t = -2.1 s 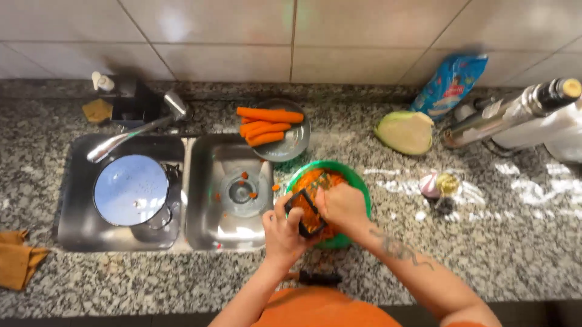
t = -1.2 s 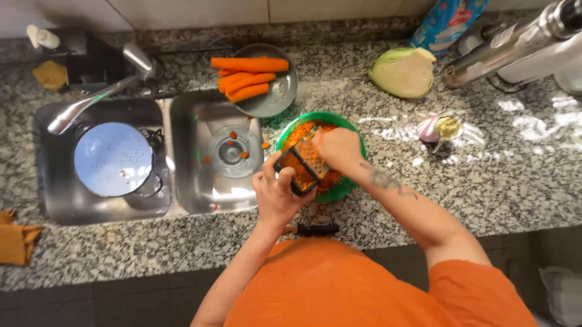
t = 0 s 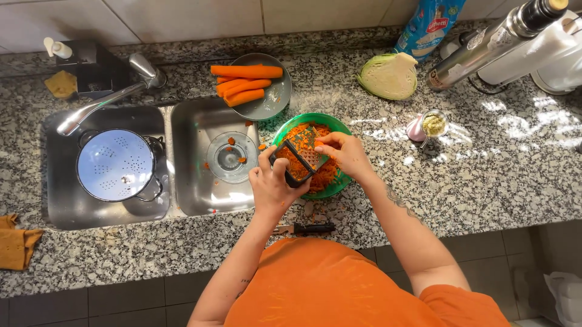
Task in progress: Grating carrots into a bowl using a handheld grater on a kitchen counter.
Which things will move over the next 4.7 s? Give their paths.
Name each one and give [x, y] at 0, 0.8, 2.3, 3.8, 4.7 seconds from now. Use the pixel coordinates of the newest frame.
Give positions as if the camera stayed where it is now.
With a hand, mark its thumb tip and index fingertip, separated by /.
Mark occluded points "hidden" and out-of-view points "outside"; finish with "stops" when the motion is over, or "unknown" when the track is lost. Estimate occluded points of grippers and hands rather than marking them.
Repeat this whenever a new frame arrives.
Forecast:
small carrot stub: [318, 143] hidden hidden [216, 176] [216, 176]
large peeled carrot: [246, 71] [246, 71] [246, 71] [325, 145] [313, 141]
right hand: [314, 147]/[317, 141] [304, 136]/[317, 146] [319, 132]/[322, 124] [324, 141]/[336, 141] [318, 129]/[327, 134]

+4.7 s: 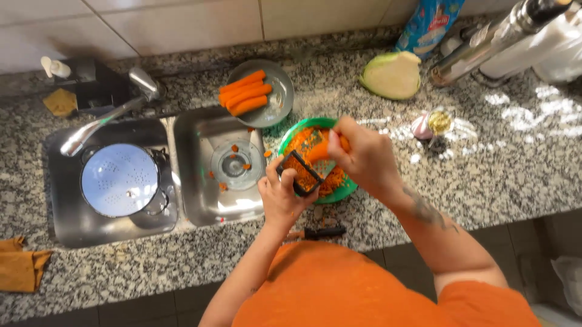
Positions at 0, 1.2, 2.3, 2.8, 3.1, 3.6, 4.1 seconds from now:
large peeled carrot: [326, 149] [332, 160] [336, 145] [333, 151] [332, 152] [334, 155] [333, 141]
right hand: [330, 136]/[339, 141] [333, 146]/[341, 156] [337, 132]/[345, 136] [332, 136]/[343, 140] [330, 139]/[341, 142] [333, 138]/[343, 141] [334, 128]/[342, 133]

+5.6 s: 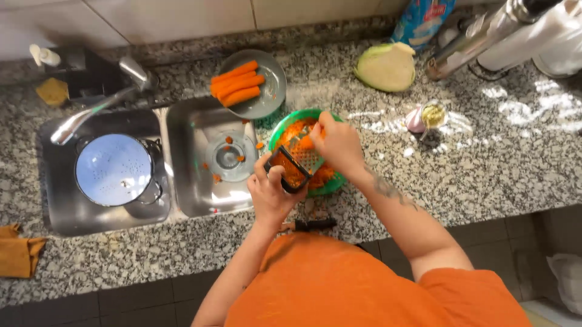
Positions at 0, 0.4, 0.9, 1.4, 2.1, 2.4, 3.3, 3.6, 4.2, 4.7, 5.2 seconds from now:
metal box grater with black handle: [295, 163] [310, 156] [282, 144] [287, 157] [290, 165] stops
large peeled carrot: [312, 138] [343, 127] [349, 125] [349, 123] [319, 151] [319, 153] [312, 153] [316, 150] [308, 155] [307, 132] [305, 135]
left hand: [306, 182]/[283, 175] [317, 183]/[299, 164] [296, 170]/[268, 163] [299, 180]/[269, 179] [303, 184]/[278, 181] stops
right hand: [316, 126]/[324, 131] [344, 125]/[351, 120] [351, 123]/[361, 111] [350, 122]/[355, 106] [301, 145]/[305, 153] [309, 143]/[312, 153] [299, 147]/[302, 154] [294, 143]/[302, 147] [278, 151]/[289, 155] [292, 121]/[299, 124] [291, 124]/[298, 127]

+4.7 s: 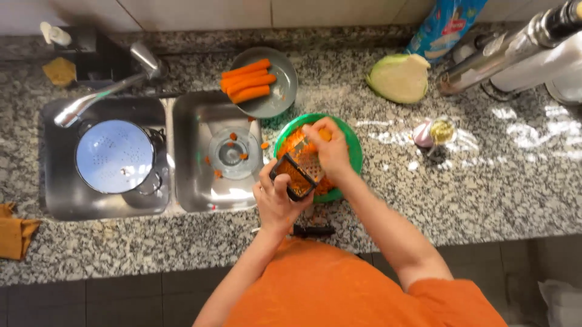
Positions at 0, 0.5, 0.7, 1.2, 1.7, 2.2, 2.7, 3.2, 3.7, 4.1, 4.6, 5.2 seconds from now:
large peeled carrot: [317, 139] [315, 142] [310, 154] [327, 143] [330, 149] [320, 155] [320, 152] [313, 150] [323, 138] [308, 146] [307, 142] [303, 151]
right hand: [303, 126]/[310, 131] [303, 130]/[309, 133] [283, 150]/[294, 153] [313, 132]/[319, 137] [319, 133]/[325, 141] [303, 146]/[312, 150] [296, 149]/[306, 155] [295, 140]/[303, 144] [313, 120]/[325, 135] [297, 144]/[308, 144] [298, 134]/[308, 135] [294, 145]/[305, 146]

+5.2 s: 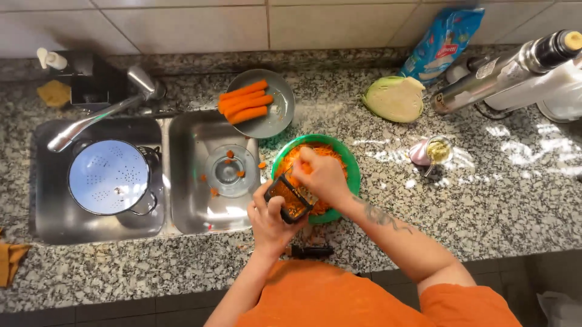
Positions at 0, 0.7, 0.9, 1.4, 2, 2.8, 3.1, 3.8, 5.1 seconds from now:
metal box grater with black handle: [290, 196] [296, 190] [298, 187] [296, 189] [295, 190] [290, 192] [294, 189] [292, 192] [300, 189]
large peeled carrot: [301, 173] [320, 164] [325, 163] [324, 164] [317, 168] [300, 170] [306, 157] hidden [316, 168]
right hand: [293, 167]/[304, 167] [313, 161]/[319, 161] [319, 158]/[327, 158] [317, 161]/[325, 161] [310, 165]/[318, 165] [295, 169]/[298, 163] [305, 155]/[310, 152] [298, 166]/[303, 160] [312, 157]/[328, 173]

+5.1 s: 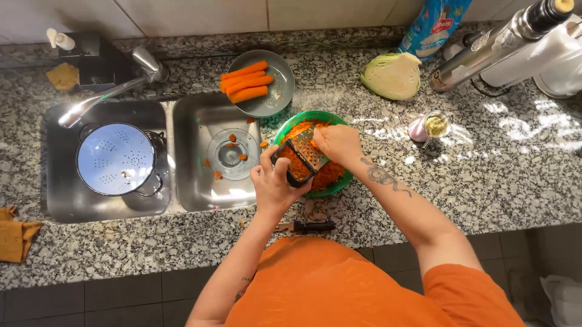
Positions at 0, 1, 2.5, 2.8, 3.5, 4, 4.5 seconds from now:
large peeled carrot: [316, 142] hidden hidden hidden [315, 157] [330, 155] hidden
right hand: [311, 130]/[327, 147] [310, 134]/[322, 144] [309, 131]/[320, 148] [306, 129]/[319, 151] [314, 156]/[313, 152] [331, 151]/[328, 146] [319, 147]/[331, 159]

